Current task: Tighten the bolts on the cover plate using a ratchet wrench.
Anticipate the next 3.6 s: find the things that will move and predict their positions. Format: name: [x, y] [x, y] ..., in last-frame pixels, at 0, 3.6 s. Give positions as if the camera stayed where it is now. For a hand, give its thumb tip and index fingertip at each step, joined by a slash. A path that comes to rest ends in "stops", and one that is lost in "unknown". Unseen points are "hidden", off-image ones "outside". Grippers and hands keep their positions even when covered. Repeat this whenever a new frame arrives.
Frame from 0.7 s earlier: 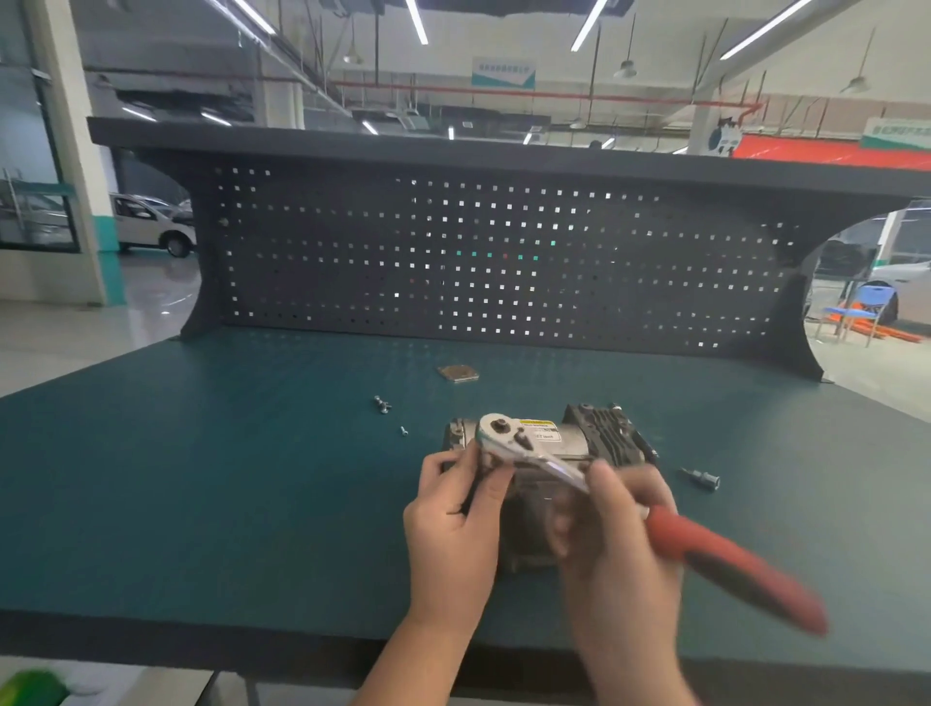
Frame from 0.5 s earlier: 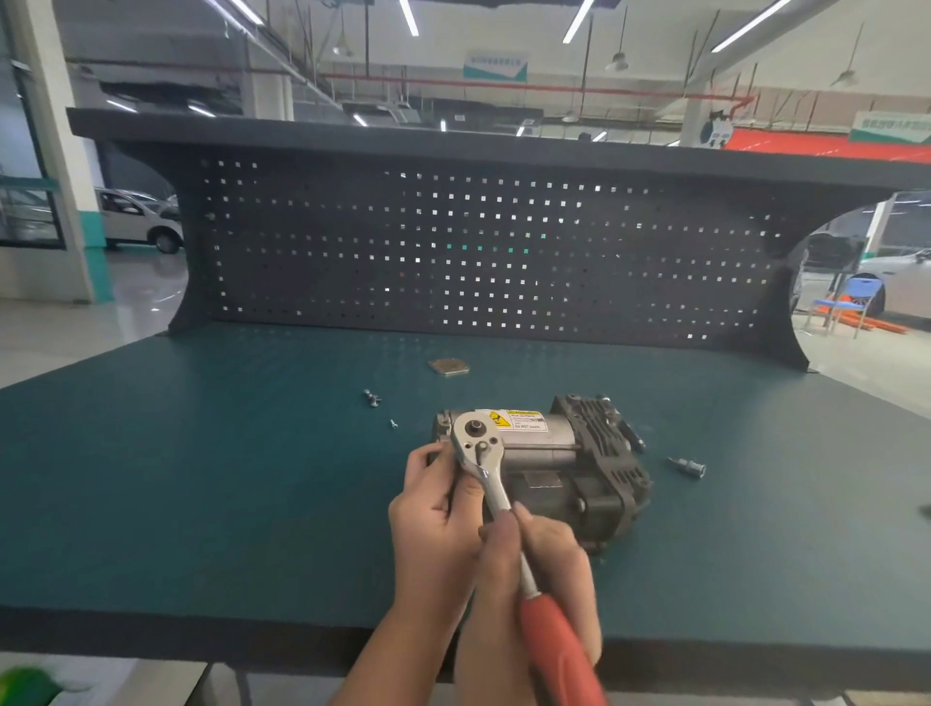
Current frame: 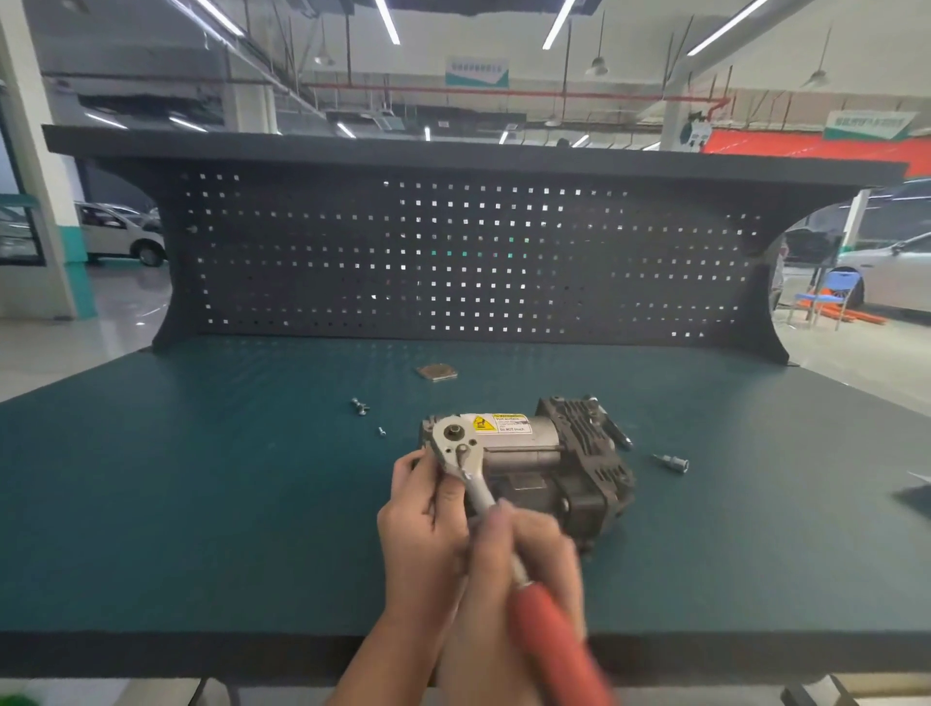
red-handled ratchet wrench: [518, 572] [598, 465]
left hand: [461, 471]/[483, 459] [470, 464]/[474, 438]
right hand: [491, 487]/[469, 531] [559, 438]/[568, 458]

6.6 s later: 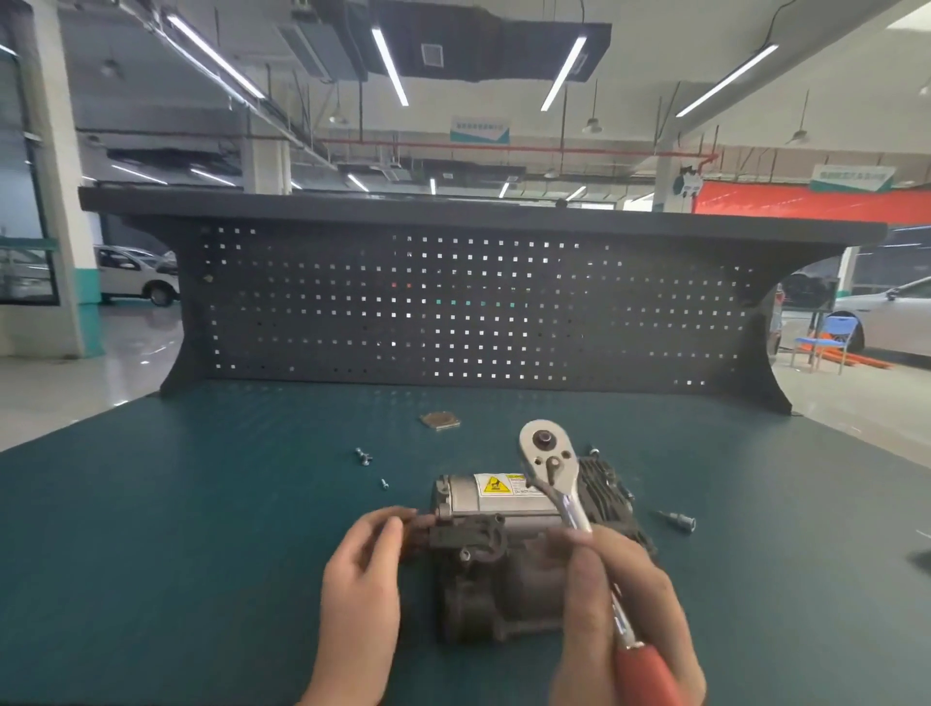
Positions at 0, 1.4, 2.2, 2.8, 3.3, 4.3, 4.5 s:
red-handled ratchet wrench: [614, 609] [653, 491] [646, 535] [651, 526] [631, 486] [605, 431] [603, 431]
small silver bolt: [386, 483] hidden hidden [505, 511] [503, 484] [511, 459] [511, 459]
left hand: [403, 522]/[418, 519] [513, 509]/[521, 511] [512, 521]/[518, 497] [510, 514]/[509, 510] [509, 486]/[508, 484] [519, 457]/[516, 453] [521, 459]/[517, 452]
right hand: [563, 537]/[536, 530] [630, 450]/[617, 442] [603, 501]/[620, 526] [614, 495]/[626, 518] [597, 458]/[604, 468] [584, 403]/[577, 416] [581, 404]/[573, 417]

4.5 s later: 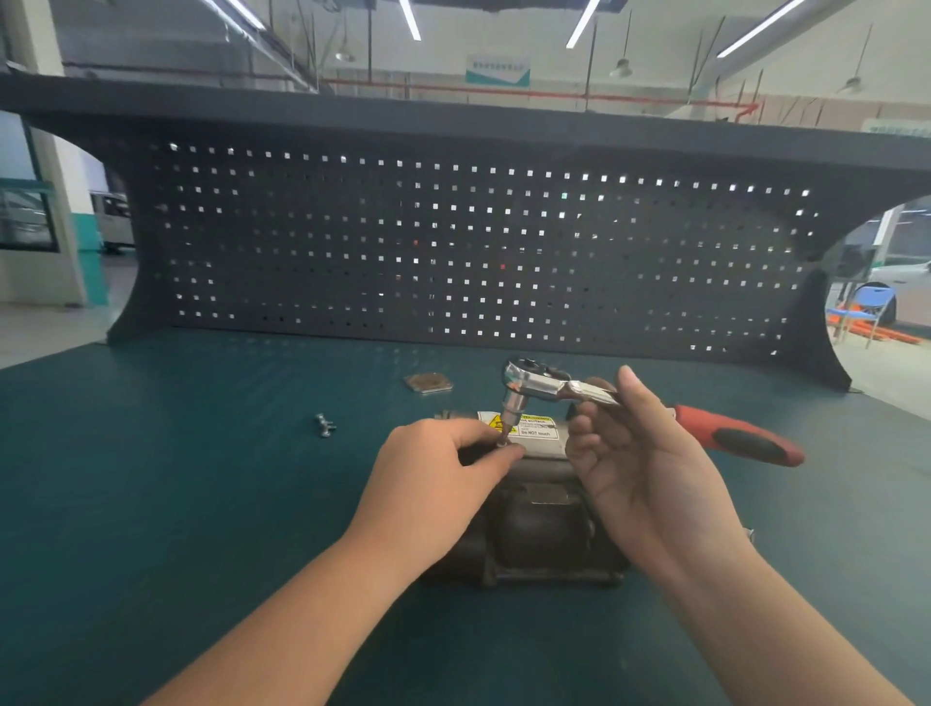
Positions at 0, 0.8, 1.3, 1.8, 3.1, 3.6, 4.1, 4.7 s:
red-handled ratchet wrench: [647, 412] [647, 474] [537, 523] [492, 530] [653, 397] [654, 425] [684, 424] [629, 504]
left hand: [517, 444]/[513, 434] [516, 438]/[512, 442] [525, 420]/[500, 447] [519, 417]/[504, 411] [524, 406]/[533, 409] [519, 413]/[539, 403] [509, 451]/[521, 433] [538, 433]/[534, 399]
right hand: [614, 369]/[601, 388] [571, 395]/[590, 447] [501, 436]/[540, 491] [452, 500]/[491, 489] [607, 373]/[650, 407] [594, 387]/[615, 420] [617, 385]/[644, 413] [561, 424]/[584, 464]

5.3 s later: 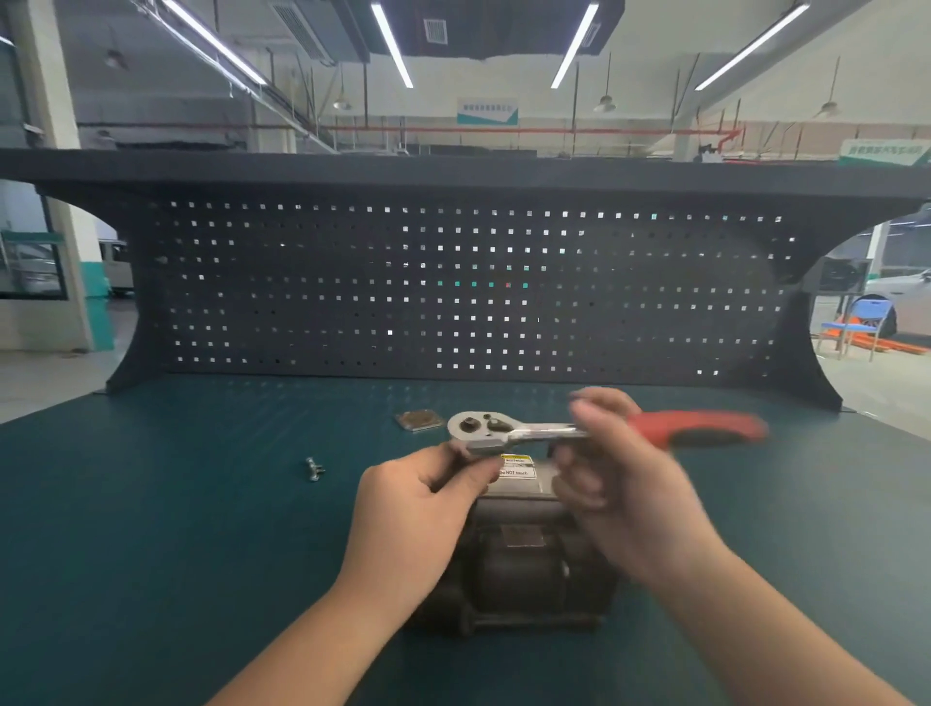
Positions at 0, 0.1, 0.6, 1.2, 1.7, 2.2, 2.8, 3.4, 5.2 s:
red-handled ratchet wrench: [608, 429] [610, 434] [624, 449] [593, 509] [595, 495] [622, 440] [622, 446] [595, 517] [505, 574]
left hand: [496, 461]/[505, 444] [497, 460]/[502, 440] [497, 464]/[507, 457] [494, 467]/[501, 470] [495, 468]/[501, 453] [497, 479]/[498, 450] [492, 484]/[503, 469] [493, 476]/[496, 454] [487, 464]/[493, 477]
right hand: [567, 415]/[594, 426] [595, 419]/[637, 441] [579, 444]/[594, 447] [532, 454]/[549, 479] [537, 464]/[539, 476] [581, 417]/[603, 456] [587, 421]/[619, 465] [548, 446]/[571, 497] [506, 495]/[485, 430]

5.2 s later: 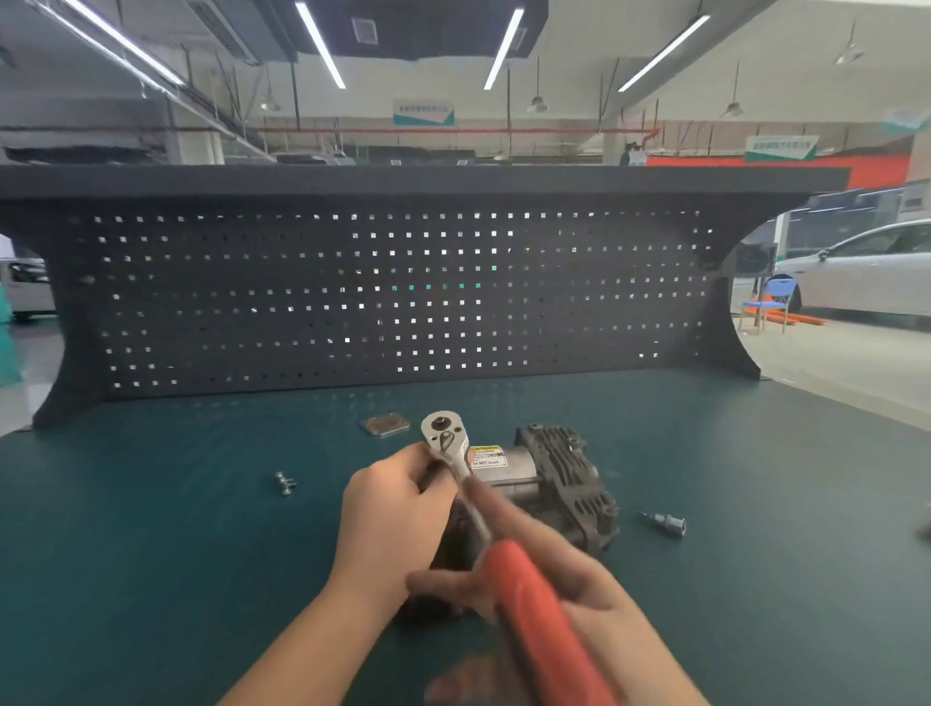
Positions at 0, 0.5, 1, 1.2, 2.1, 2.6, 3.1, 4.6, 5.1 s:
red-handled ratchet wrench: [492, 546] [451, 568] [579, 503] [477, 590] [578, 434] [572, 525] [475, 589] [554, 414] [531, 548]
left hand: [461, 455]/[468, 466] [460, 451]/[456, 473] [468, 452]/[472, 453] [459, 457]/[469, 451] [478, 455]/[479, 463] [468, 465]/[479, 460] [447, 480]/[458, 485] [460, 455]/[466, 456] [455, 463]/[468, 476]
right hand: [487, 476]/[461, 423] [416, 572]/[434, 525] [535, 499]/[571, 511] [427, 581]/[439, 597] [543, 453]/[539, 450] [520, 515]/[523, 521] [424, 527]/[445, 550] [525, 429]/[560, 426] [487, 534]/[519, 561]

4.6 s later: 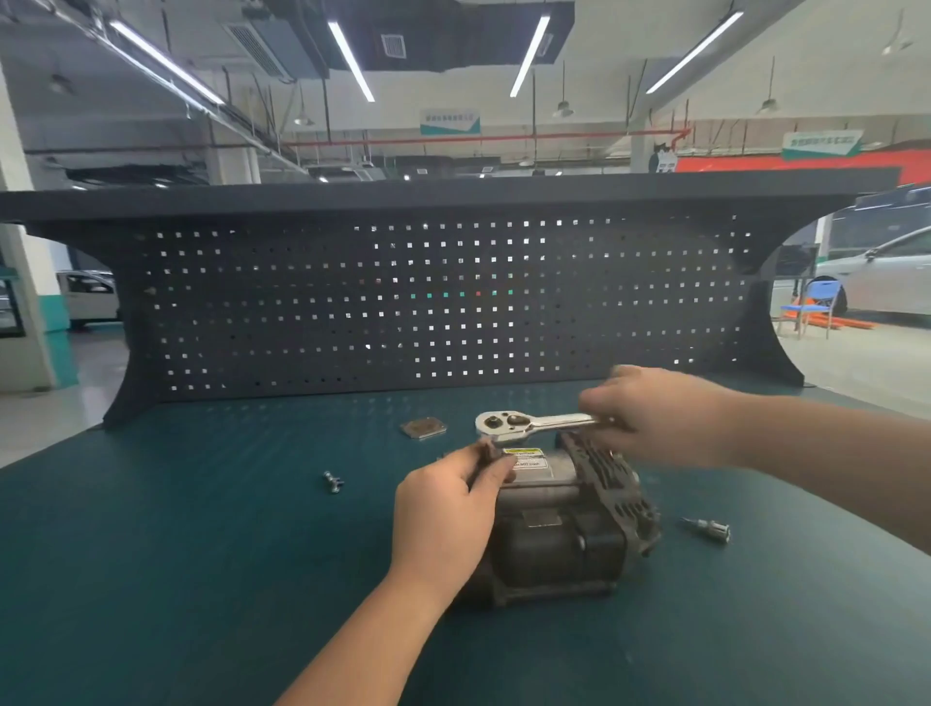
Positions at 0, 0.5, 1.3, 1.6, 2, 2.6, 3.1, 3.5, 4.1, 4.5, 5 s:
red-handled ratchet wrench: [599, 419] [582, 545] [613, 431] [552, 539] [612, 436] [621, 465] [550, 552] [550, 548] [577, 551] [621, 440] [605, 456]
left hand: [508, 457]/[514, 458] [503, 465]/[518, 477] [521, 456]/[519, 465] [504, 462]/[514, 468] [520, 456]/[529, 450] [513, 460]/[530, 446] [498, 466]/[501, 465] [498, 463]/[507, 452] [496, 467]/[505, 460] [512, 457]/[511, 458] [516, 462]/[517, 463]
right hand: [570, 433]/[605, 431] [539, 532]/[571, 558] [589, 441]/[610, 446] [526, 521]/[558, 589] [574, 452]/[618, 449] [578, 477]/[623, 490] [510, 560]/[535, 604] [515, 514]/[522, 547] [518, 529]/[577, 555] [579, 448]/[629, 446] [589, 467]/[615, 480]

